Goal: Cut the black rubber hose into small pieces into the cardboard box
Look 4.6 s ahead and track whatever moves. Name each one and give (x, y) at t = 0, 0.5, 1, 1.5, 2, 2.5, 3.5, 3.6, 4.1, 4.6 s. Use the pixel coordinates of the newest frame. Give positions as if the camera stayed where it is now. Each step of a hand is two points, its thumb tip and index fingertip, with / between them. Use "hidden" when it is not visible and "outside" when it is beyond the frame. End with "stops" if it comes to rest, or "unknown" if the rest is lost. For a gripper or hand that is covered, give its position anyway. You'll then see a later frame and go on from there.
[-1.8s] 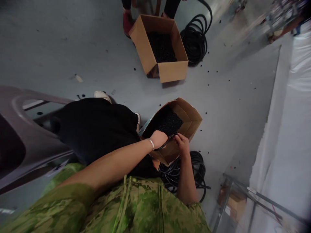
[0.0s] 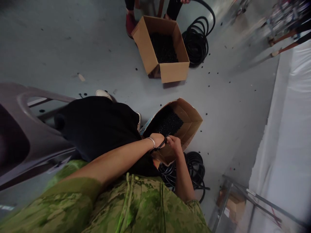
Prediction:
black-handled scissors: (164, 141) (164, 141) (167, 140) (167, 140) (168, 140) (167, 134) (169, 139) stops
black rubber hose: (167, 138) (166, 139) (171, 137) (171, 137) (171, 137) (173, 137) (176, 135) stops
left hand: (163, 143)/(160, 144) (164, 144)/(160, 143) (164, 146)/(161, 143) (165, 145)/(162, 142) (167, 142)/(163, 141) (167, 138)/(163, 139) (168, 143)/(165, 140) stops
right hand: (167, 137)/(167, 143) (168, 138)/(166, 142) (172, 138)/(171, 142) (172, 137)/(170, 139) (171, 138)/(169, 137) unknown

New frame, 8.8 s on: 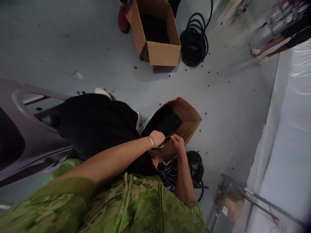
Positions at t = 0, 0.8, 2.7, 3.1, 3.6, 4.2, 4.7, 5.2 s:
black rubber hose: (170, 136) (168, 137) (176, 133) stops
right hand: (171, 135)/(171, 141) (169, 136)/(170, 142) (177, 133)/(174, 133) (176, 134)/(175, 136) (175, 134)/(175, 139) stops

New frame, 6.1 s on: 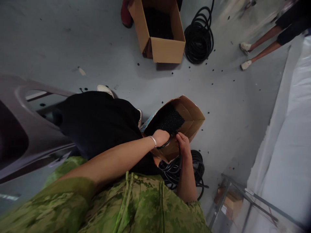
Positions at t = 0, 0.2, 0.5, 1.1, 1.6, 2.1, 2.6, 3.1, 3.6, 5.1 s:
black rubber hose: (176, 134) (176, 134) (175, 134) (172, 136) (170, 136) (169, 136) (173, 137) (181, 131) (179, 132) hidden
right hand: (176, 134)/(177, 140) (176, 134)/(176, 139) (176, 134)/(177, 140) (173, 136)/(174, 142) (172, 133)/(172, 139) (170, 134)/(171, 141) (175, 136)/(173, 138) (182, 132)/(179, 133) (179, 133)/(178, 137) unknown

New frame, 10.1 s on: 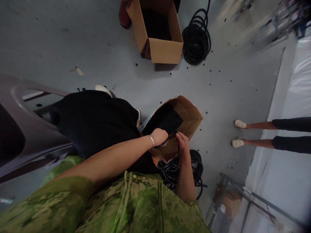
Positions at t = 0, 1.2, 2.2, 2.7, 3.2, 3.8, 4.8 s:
black-handled scissors: (169, 137) (168, 138) (165, 139) (164, 139) (167, 143) (173, 143) (173, 142)
black rubber hose: (175, 133) (175, 133) (170, 135) (167, 135) (170, 138) (188, 145) hidden
left hand: (168, 140)/(163, 140) (167, 140)/(162, 140) (165, 140)/(161, 140) (162, 142)/(159, 140) (165, 145)/(162, 143) (187, 146)/(187, 149) (177, 149)/(174, 139)
right hand: (176, 133)/(176, 138) (175, 133)/(176, 139) (171, 134)/(172, 141) (168, 134)/(166, 137) (171, 137)/(170, 141) (194, 142)/(191, 137) unknown

